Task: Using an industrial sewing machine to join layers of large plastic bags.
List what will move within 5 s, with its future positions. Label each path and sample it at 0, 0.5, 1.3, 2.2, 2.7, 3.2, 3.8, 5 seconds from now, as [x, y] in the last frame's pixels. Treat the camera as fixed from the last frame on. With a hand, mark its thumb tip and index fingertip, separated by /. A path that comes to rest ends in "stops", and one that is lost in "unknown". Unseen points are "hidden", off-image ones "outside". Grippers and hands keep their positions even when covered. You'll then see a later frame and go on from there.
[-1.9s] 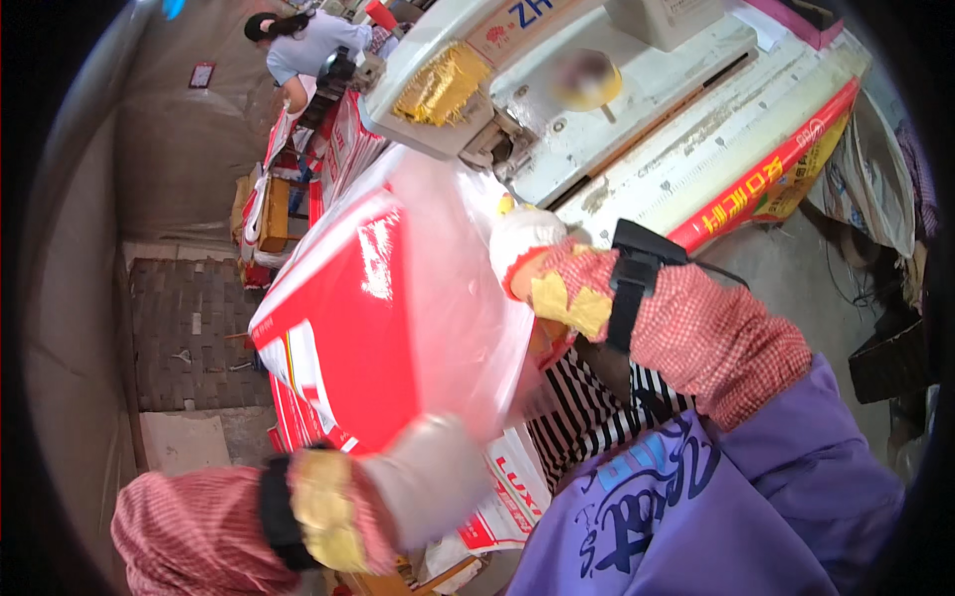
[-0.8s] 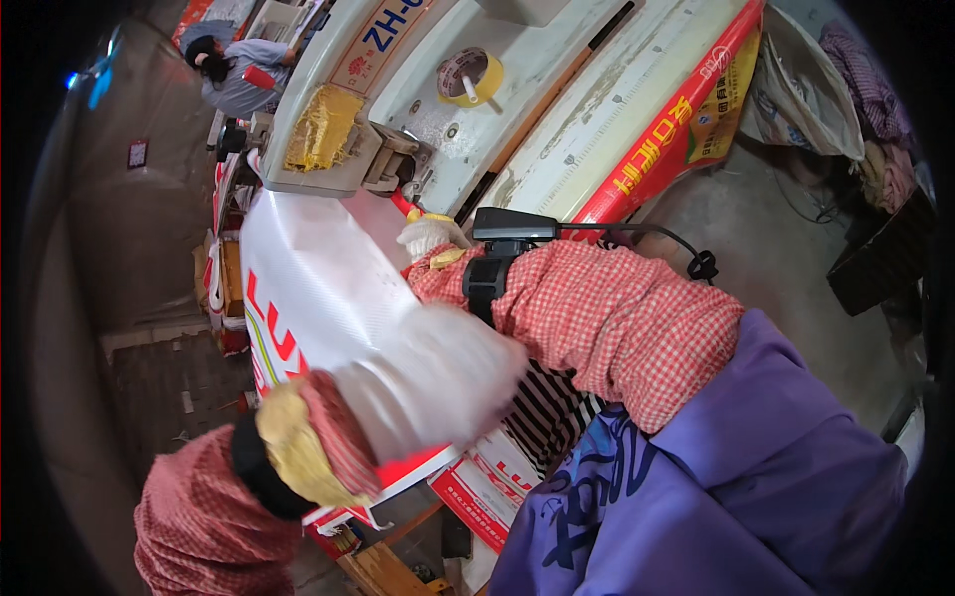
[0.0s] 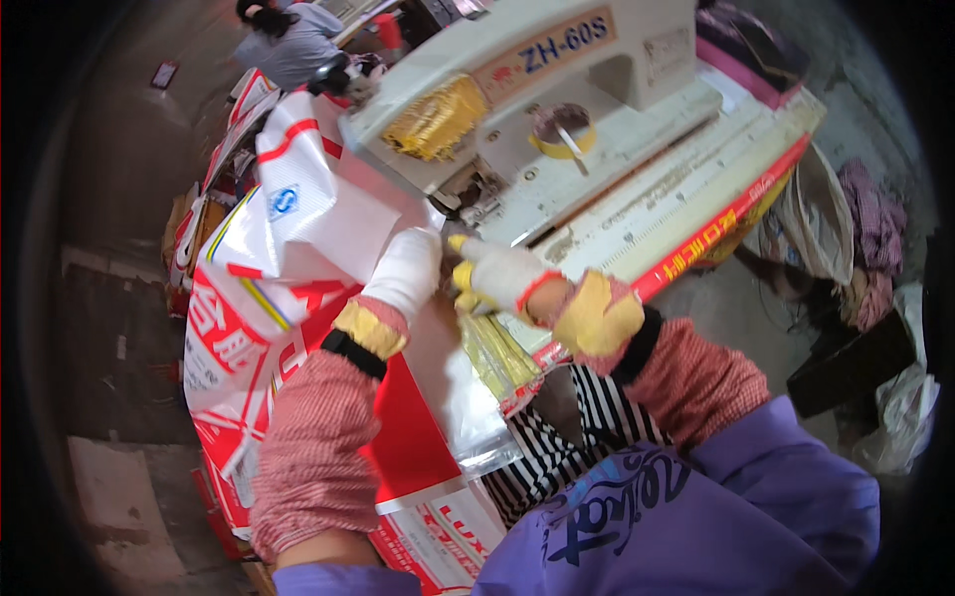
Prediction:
red and white LUXI woven bag with liner: [291, 261] [239, 319] [274, 463] [399, 551] [420, 529] [411, 528] [403, 538] [403, 538]
red and white LUXI woven bag with liner: [400, 432] [400, 432] [400, 432] [400, 432] [400, 432] [400, 432] [324, 355] [290, 353]
left hand: [432, 254]/[430, 254] [238, 464]/[233, 456] [322, 496]/[342, 487] [534, 590]/[533, 587] [530, 589]/[537, 586] [533, 571]/[530, 572] [450, 385]/[430, 374] [322, 387]/[315, 390]
right hand: [455, 279]/[450, 262] [367, 364]/[354, 344] [403, 510]/[401, 500] [450, 450]/[470, 433] [490, 430]/[493, 421] [423, 476]/[422, 468] [479, 333]/[472, 321] [404, 413]/[393, 400]

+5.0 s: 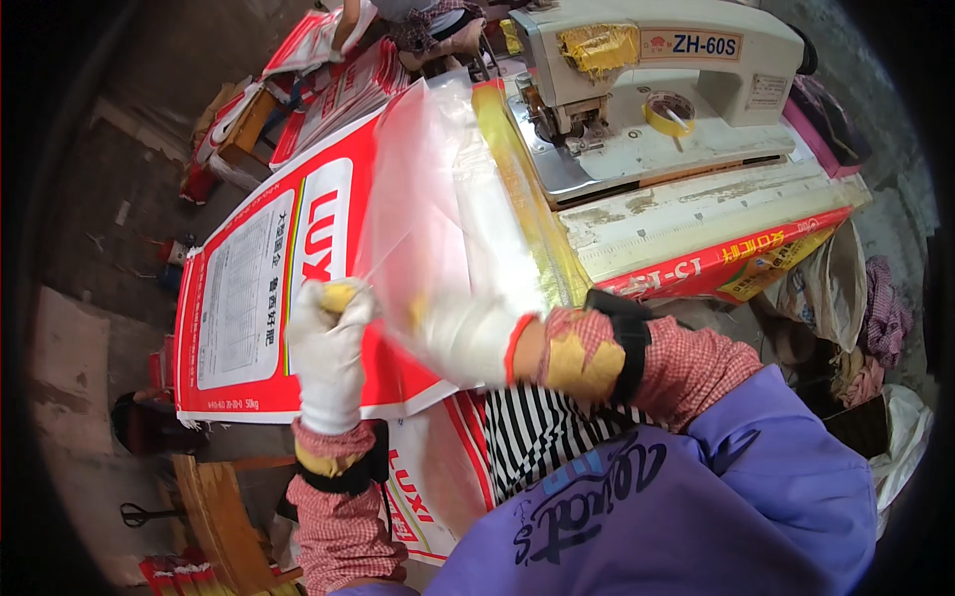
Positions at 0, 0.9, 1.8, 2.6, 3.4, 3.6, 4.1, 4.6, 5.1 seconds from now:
red and white LUXI woven bag with liner: [321, 253] [363, 352] [347, 257] [364, 277] [451, 322] [458, 330] [443, 304] [457, 293] [420, 207]
left hand: [366, 292]/[354, 295] [476, 132]/[486, 96] outside outside [521, 124]/[525, 122] [509, 135]/[513, 132] [486, 89]/[489, 79] [560, 122]/[565, 120] [644, 295]/[647, 272]
right hand: [446, 348]/[434, 331] [405, 228]/[404, 204] [484, 345]/[478, 327] [547, 299]/[541, 287] [666, 338]/[658, 311] [667, 352]/[662, 320] [591, 275]/[593, 276] [556, 183]/[553, 177] [553, 210]/[550, 203]

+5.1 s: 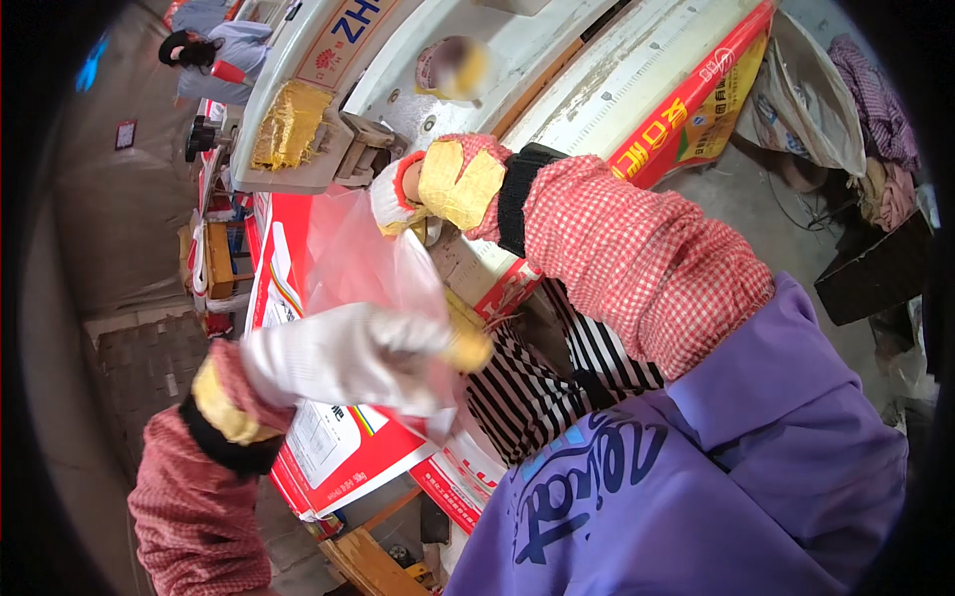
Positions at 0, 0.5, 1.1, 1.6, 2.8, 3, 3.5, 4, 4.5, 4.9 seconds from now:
red and white LUXI woven bag with liner: [351, 283] [330, 330] [334, 337] [324, 351] [264, 293] [250, 273] [206, 344] [292, 429] [393, 511] [480, 518]
left hand: [418, 390]/[445, 334] [404, 518]/[384, 506] [488, 462]/[470, 455] [419, 486]/[402, 486] [434, 335]/[423, 331] [397, 261]/[394, 260] [302, 393]/[305, 392] [337, 499]/[351, 481] [527, 559]/[531, 551] [615, 522]/[623, 522]
right hand: [416, 247]/[414, 239] [462, 271]/[464, 274] [422, 243]/[421, 231] [396, 241]/[394, 214] [400, 235]/[404, 221] [403, 216]/[397, 195] [308, 295]/[301, 275] [383, 453]/[385, 443] [420, 407]/[435, 378] [491, 396]/[499, 387]

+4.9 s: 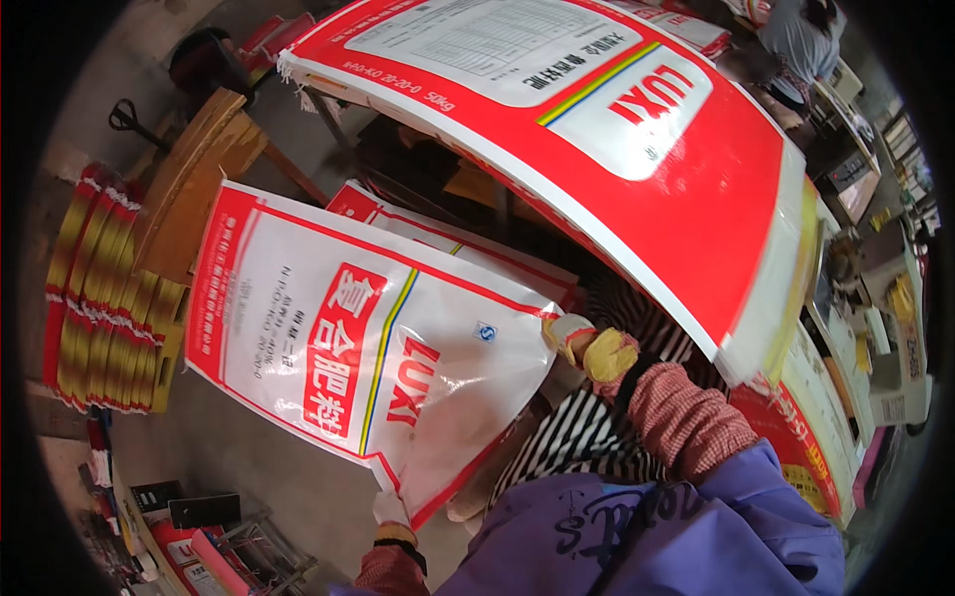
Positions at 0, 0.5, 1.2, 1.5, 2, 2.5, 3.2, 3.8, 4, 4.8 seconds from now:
red and white LUXI woven bag with liner: [366, 343] [427, 317] [518, 393] stops
red and white LUXI woven bag with liner: [597, 127] [597, 127] [597, 127] [591, 122] [591, 103] [576, 103] [576, 112] [493, 192] [496, 191] [620, 143]
left hand: [393, 491]/[393, 497] [396, 460]/[396, 462] [682, 309]/[689, 291] [726, 292]/[720, 277] [759, 247]/[759, 242] [763, 258]/[746, 249] [689, 324]/[705, 325] [803, 167]/[810, 164] [791, 184]/[789, 181] unknown
right hand: [538, 322]/[543, 326] [603, 301]/[594, 295] [671, 415]/[664, 406] [784, 348]/[772, 347] [764, 273]/[751, 283] [749, 241]/[744, 237] [721, 304]/[713, 302] [772, 181]/[754, 163] [748, 204]/[731, 176] [755, 363]/[775, 340]

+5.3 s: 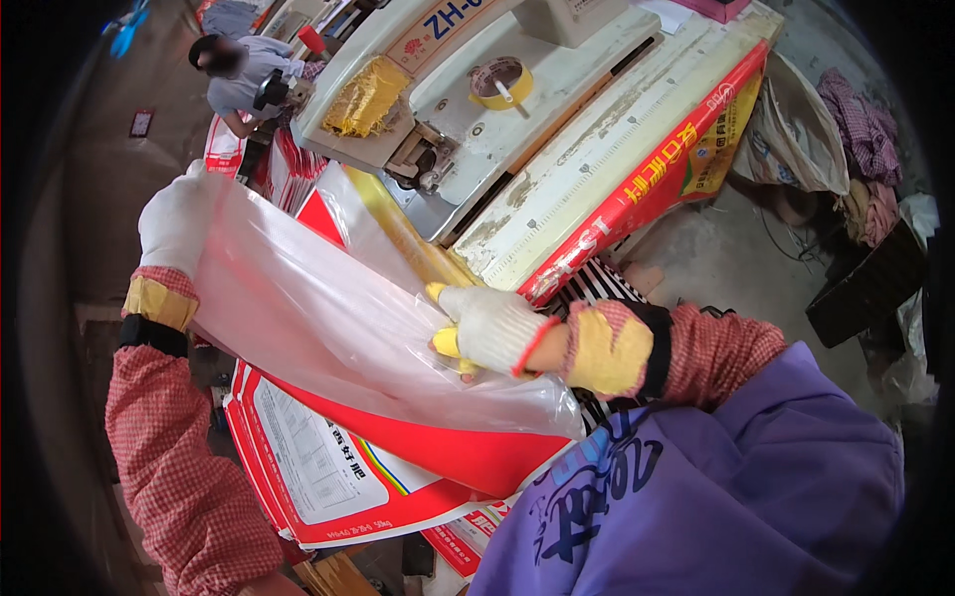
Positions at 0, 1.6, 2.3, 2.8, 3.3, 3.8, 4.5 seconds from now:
red and white LUXI woven bag with liner: [358, 343] [425, 322] [370, 243] [374, 283] [376, 297] [364, 290] [357, 267]
left hand: [197, 187]/[191, 172] [317, 161]/[311, 154] [496, 328]/[505, 263] [361, 444]/[330, 409] [538, 471]/[535, 468] [512, 450]/[496, 433] [347, 381]/[312, 353]
right hand: [441, 341]/[436, 319] [464, 265]/[493, 275] [431, 211]/[431, 207] [474, 253]/[466, 247] [482, 294]/[470, 288] [444, 241]/[446, 222] [452, 274]/[439, 254]

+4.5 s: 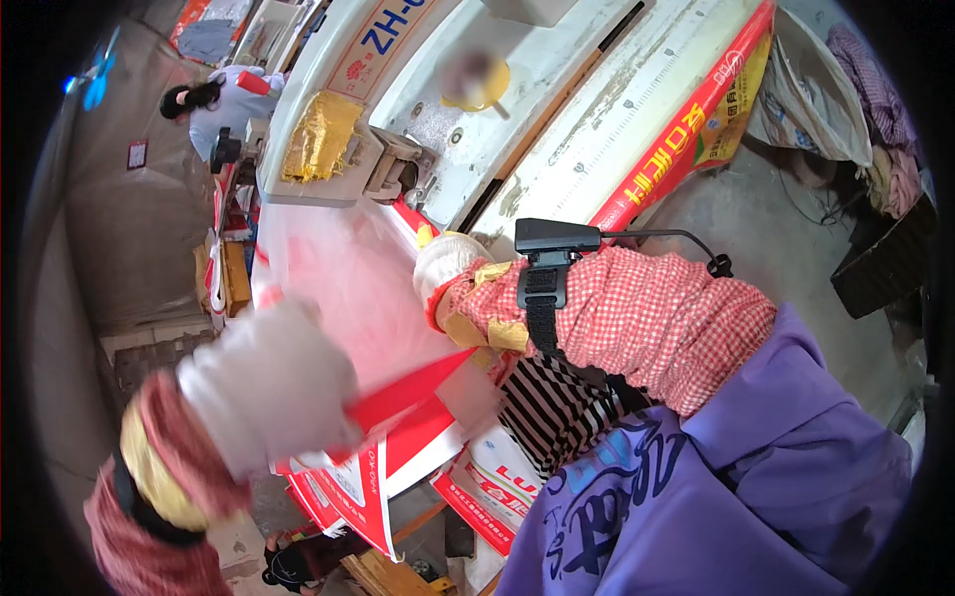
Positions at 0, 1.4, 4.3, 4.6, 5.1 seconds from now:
red and white LUXI woven bag with liner: [351, 305] [272, 285] [420, 517] stops
red and white LUXI woven bag with liner: [415, 447] [415, 447] [415, 447] [316, 426] [296, 437]
left hand: [346, 439]/[313, 414] [379, 232]/[379, 231] [439, 399]/[412, 392] [422, 364]/[422, 361] [329, 408]/[335, 404]
right hand: [453, 285]/[439, 265] [407, 270]/[407, 246] [502, 453]/[511, 454] [421, 323]/[428, 328] [423, 340]/[432, 327]

